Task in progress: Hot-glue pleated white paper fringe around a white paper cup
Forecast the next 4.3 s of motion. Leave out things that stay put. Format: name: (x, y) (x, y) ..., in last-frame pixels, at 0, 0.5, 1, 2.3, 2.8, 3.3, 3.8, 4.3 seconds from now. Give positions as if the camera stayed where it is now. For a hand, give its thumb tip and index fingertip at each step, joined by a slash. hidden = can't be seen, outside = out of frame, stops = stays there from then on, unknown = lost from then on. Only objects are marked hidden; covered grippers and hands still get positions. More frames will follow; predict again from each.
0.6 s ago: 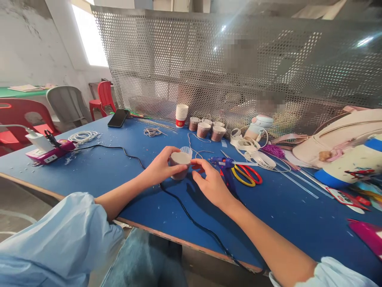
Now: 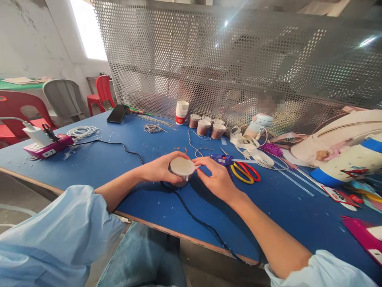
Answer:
paper cup wrapped in pleated white fringe: (182, 169) (180, 170) (185, 168) (184, 168) (184, 168) (185, 168) (185, 168) (190, 175)
left hand: (181, 180)/(188, 160) (178, 180)/(188, 161) (181, 176)/(189, 167) (182, 171)/(183, 170) (184, 171)/(186, 172) (182, 173)/(183, 174) (183, 175)/(188, 177) (186, 189)/(184, 195)
right hand: (199, 168)/(194, 168) (196, 175)/(191, 174) (193, 181)/(185, 181) (190, 170)/(186, 171) (190, 168)/(187, 170) (190, 168)/(188, 173) (189, 168)/(187, 173) (201, 192)/(195, 193)

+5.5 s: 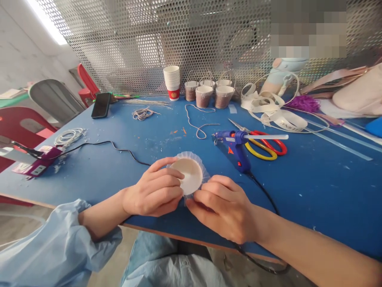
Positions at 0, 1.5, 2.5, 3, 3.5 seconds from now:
paper cup wrapped in pleated white fringe: (187, 175) (184, 164) (190, 170) (189, 169) (191, 162)
left hand: (178, 195)/(182, 197) (179, 181)/(187, 173) (183, 194)/(193, 192) (179, 184)/(189, 179) (181, 173)/(187, 159)
right hand: (194, 203)/(189, 208) (199, 181)/(193, 178) (192, 189)/(188, 188) (193, 186)/(189, 187) (195, 175)/(193, 179)

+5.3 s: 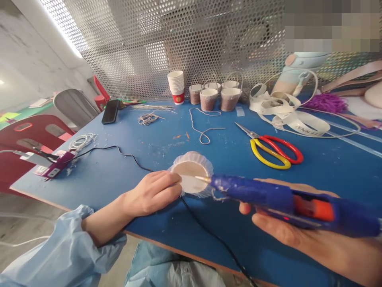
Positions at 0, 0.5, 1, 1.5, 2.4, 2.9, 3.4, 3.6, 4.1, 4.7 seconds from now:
blue hot glue gun: hidden (243, 195) (238, 196) (228, 192) (224, 194) (225, 195) (247, 198) (260, 200) (240, 162) (229, 167)
left hand: (176, 191)/(180, 192) (177, 192)/(187, 189) (178, 186)/(186, 187) (177, 186)/(183, 188) (178, 193)/(188, 193) (178, 195)/(186, 195) (178, 193)/(186, 194) (178, 193)/(186, 192) (179, 193)/(187, 194) (179, 195)/(182, 194)

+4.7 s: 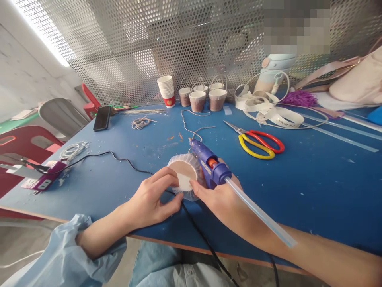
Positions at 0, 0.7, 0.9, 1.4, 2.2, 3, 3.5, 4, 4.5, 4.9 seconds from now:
paper cup wrapped in pleated white fringe: (184, 175) (184, 176) (185, 176) (185, 178) (185, 181) (184, 181) (185, 181) (185, 181) (188, 179) (197, 162)
blue hot glue gun: (220, 160) (210, 165) (213, 164) (218, 163) (215, 166) (215, 166) (216, 165) (223, 165) (226, 162) (232, 148)
left hand: (177, 192)/(180, 190) (178, 193)/(186, 195) (176, 197)/(187, 196) (178, 201)/(186, 200) (181, 202)/(186, 203) (180, 204)/(186, 204) (179, 203)/(184, 204) (176, 202)/(181, 206) (176, 203)/(179, 210) (158, 170)/(162, 170)

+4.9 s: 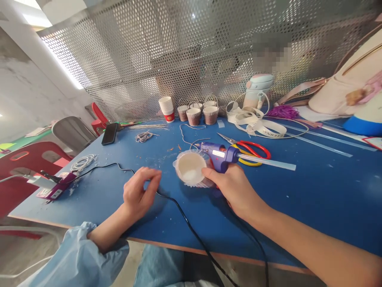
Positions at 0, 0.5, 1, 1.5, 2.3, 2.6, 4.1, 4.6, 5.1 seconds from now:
paper cup wrapped in pleated white fringe: (192, 169) (193, 163) (196, 162) (196, 162) (196, 162) (194, 163) (188, 165) (193, 165) (193, 163)
blue hot glue gun: (219, 156) (219, 151) (233, 142) (253, 132) (221, 159) (221, 159) (227, 150) (223, 153) (213, 154)
left hand: (159, 176)/(162, 176) (178, 153)/(176, 152) (170, 149)/(171, 150) (165, 149)/(168, 149) (189, 167)/(188, 165) (189, 169)/(188, 170) (179, 161)/(185, 163) (187, 176)/(183, 147) (192, 179)/(182, 148)
right hand: (201, 169)/(206, 171) (203, 156)/(208, 161) (216, 146)/(219, 151) (230, 142)/(233, 145) (208, 166)/(210, 159) (207, 165)/(209, 162) (212, 159)/(214, 159) (216, 154)/(219, 161) (223, 169)/(229, 170)

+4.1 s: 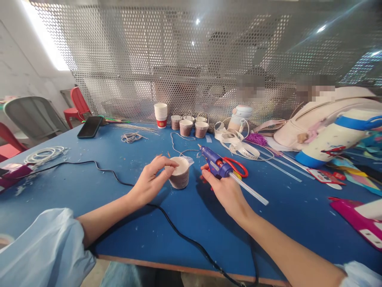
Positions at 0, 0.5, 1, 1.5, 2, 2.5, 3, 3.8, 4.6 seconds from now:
paper cup wrapped in pleated white fringe: (179, 172) (182, 173) (182, 171) (179, 174) (179, 176) (175, 181) (176, 181) (178, 180) (179, 179)
blue hot glue gun: (216, 163) (210, 165) (205, 165) stops
left hand: (172, 167)/(177, 170) (176, 183)/(175, 154) (180, 187)/(174, 154) (181, 189)/(173, 164) (178, 186)/(176, 161) (173, 178)/(175, 183) (173, 191)/(175, 186) (176, 191)/(174, 188) (177, 191)/(176, 189)
right hand: (203, 169)/(204, 170) (205, 165)/(206, 173) (214, 180)/(218, 182) (192, 174)/(189, 179) (193, 175)/(188, 177) (189, 182)/(186, 185) (189, 192)/(182, 196) (187, 193)/(181, 197) (199, 168)/(204, 167)

